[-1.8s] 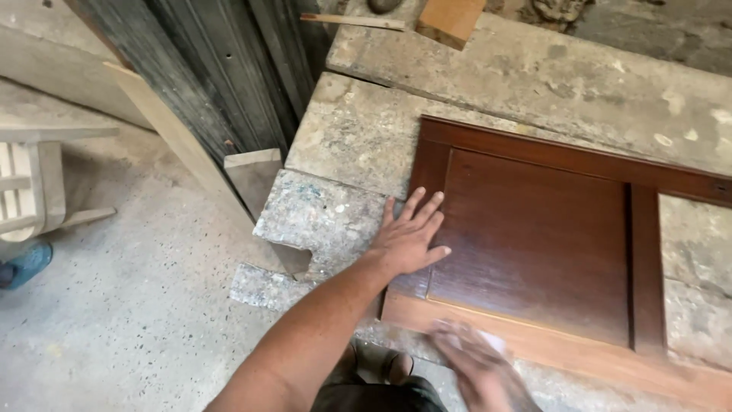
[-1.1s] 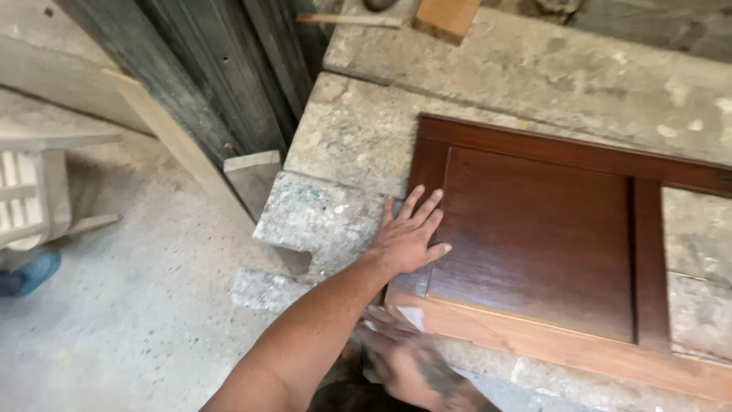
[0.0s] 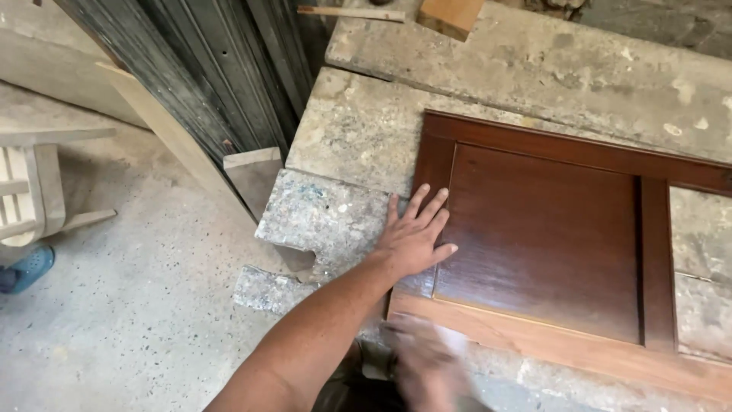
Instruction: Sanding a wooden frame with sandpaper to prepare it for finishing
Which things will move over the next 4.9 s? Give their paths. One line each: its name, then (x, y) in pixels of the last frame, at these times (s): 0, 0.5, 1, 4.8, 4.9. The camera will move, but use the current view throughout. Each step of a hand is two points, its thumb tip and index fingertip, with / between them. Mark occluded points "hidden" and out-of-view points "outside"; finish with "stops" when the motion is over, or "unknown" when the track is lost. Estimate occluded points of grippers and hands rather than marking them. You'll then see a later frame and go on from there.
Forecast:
reddish-brown wooden door frame with panel: (657, 263) (657, 263) (657, 263) (646, 300) (634, 301)
folded sandpaper: (440, 340) (421, 319) (418, 313) hidden hidden
left hand: (458, 248)/(448, 211) (457, 248)/(448, 212) (456, 252)/(448, 215) (397, 315)/(405, 306) (395, 308)/(404, 298)
right hand: (409, 372)/(387, 332) (371, 346)/(380, 306) (370, 342)/(373, 297) unknown

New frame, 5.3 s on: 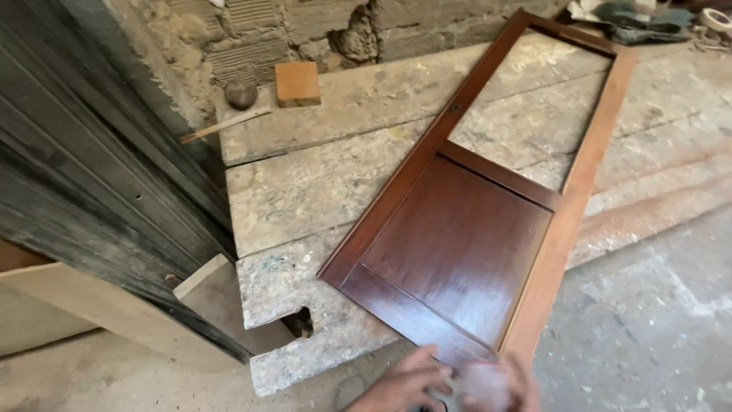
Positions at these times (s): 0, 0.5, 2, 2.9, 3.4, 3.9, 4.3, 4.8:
folded sandpaper: (485, 385) outside (421, 350) (368, 303) (364, 311) (388, 324) (340, 286) (371, 320)
left hand: (442, 373)/(435, 348) (422, 411)/(421, 400) (441, 378)/(456, 367) (390, 315)/(404, 306) (386, 326)/(399, 321) (409, 348)/(417, 331) (366, 301)/(373, 296) (394, 337)/(402, 327)
right hand: (501, 370)/(496, 361) outside (520, 336)/(538, 319) (505, 329)/(531, 319) (499, 323)/(524, 313) (496, 322)/(523, 313) (495, 321)/(524, 312) (493, 320)/(526, 306)

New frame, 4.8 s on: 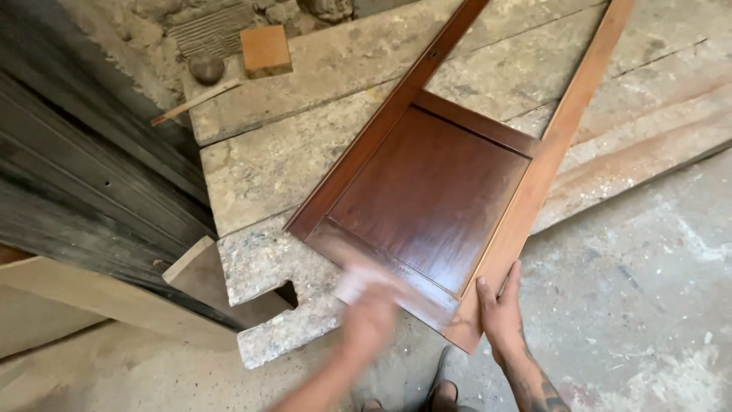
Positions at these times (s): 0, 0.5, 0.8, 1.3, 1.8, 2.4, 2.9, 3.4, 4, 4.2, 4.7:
folded sandpaper: (361, 285) (393, 300) (333, 261) (369, 295) (415, 309) (335, 265) (377, 303) (408, 313) (337, 267) (406, 314) (411, 314)
left hand: (386, 300)/(394, 289) (406, 318)/(423, 307) (360, 281)/(369, 278) (397, 307)/(403, 306) (431, 331)/(445, 322) (362, 292)/(369, 287) (401, 311)/(389, 309) (426, 335)/(437, 330) (370, 285)/(373, 280) (424, 342)/(435, 332) (426, 337)/(435, 331)

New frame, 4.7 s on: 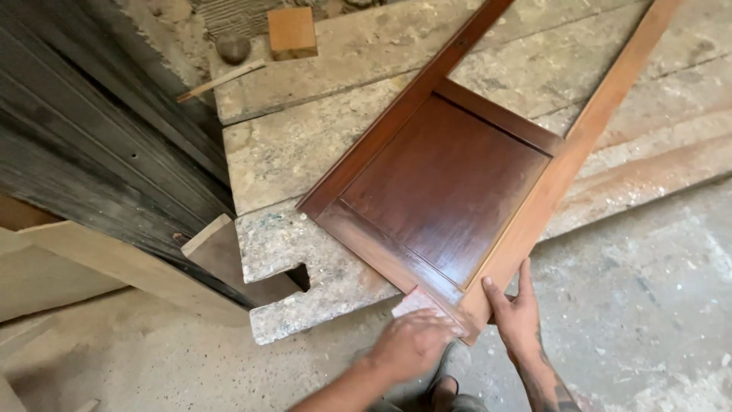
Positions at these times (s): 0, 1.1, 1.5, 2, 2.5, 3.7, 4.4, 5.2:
folded sandpaper: (420, 306) (342, 256) (376, 264) (369, 252) (352, 242) (390, 261) (409, 357) (357, 241)
left hand: (434, 329)/(443, 325) (372, 274)/(384, 272) (398, 289)/(408, 277) (395, 272)/(401, 263) (383, 259)/(390, 245) (415, 276)/(420, 273) (363, 262)/(366, 271) (360, 162)/(354, 152)
right hand: (489, 276)/(528, 257) (488, 279)/(526, 252) (489, 278)/(530, 255) (488, 277)/(527, 252) (490, 276)/(530, 253) (487, 275)/(524, 250) (408, 345)/(430, 325) (341, 251)/(345, 226)

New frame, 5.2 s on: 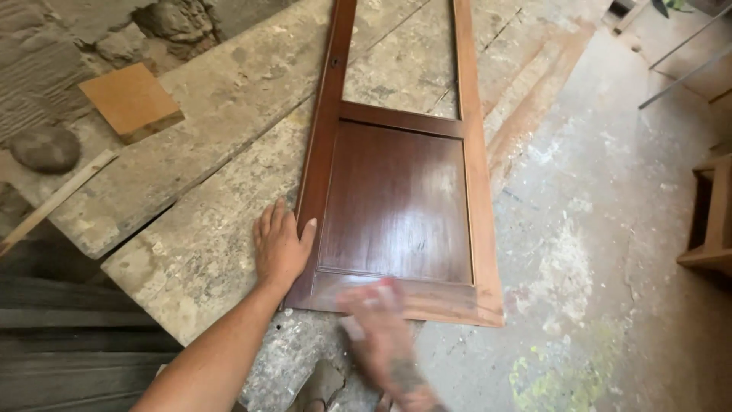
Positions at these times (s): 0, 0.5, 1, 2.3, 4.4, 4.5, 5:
folded sandpaper: (368, 304) (351, 304) (354, 294) (420, 297) (358, 289) (398, 291) (436, 302)
right hand: (357, 324)/(348, 298) (340, 323)/(335, 298) (340, 305)/(336, 285) (406, 307)/(399, 288) (353, 301)/(346, 285) (378, 304)/(372, 292) (415, 315)/(405, 297)

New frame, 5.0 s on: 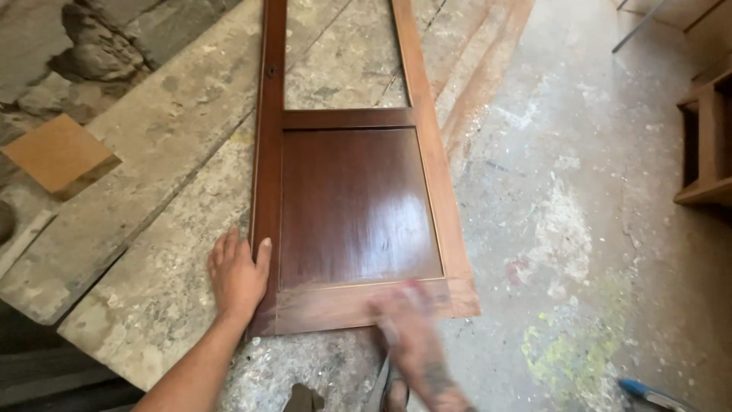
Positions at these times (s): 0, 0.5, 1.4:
folded sandpaper: (400, 307) (472, 317) (464, 290)
right hand: (380, 324)/(369, 307) (441, 326)/(436, 302) (441, 300)/(436, 284)

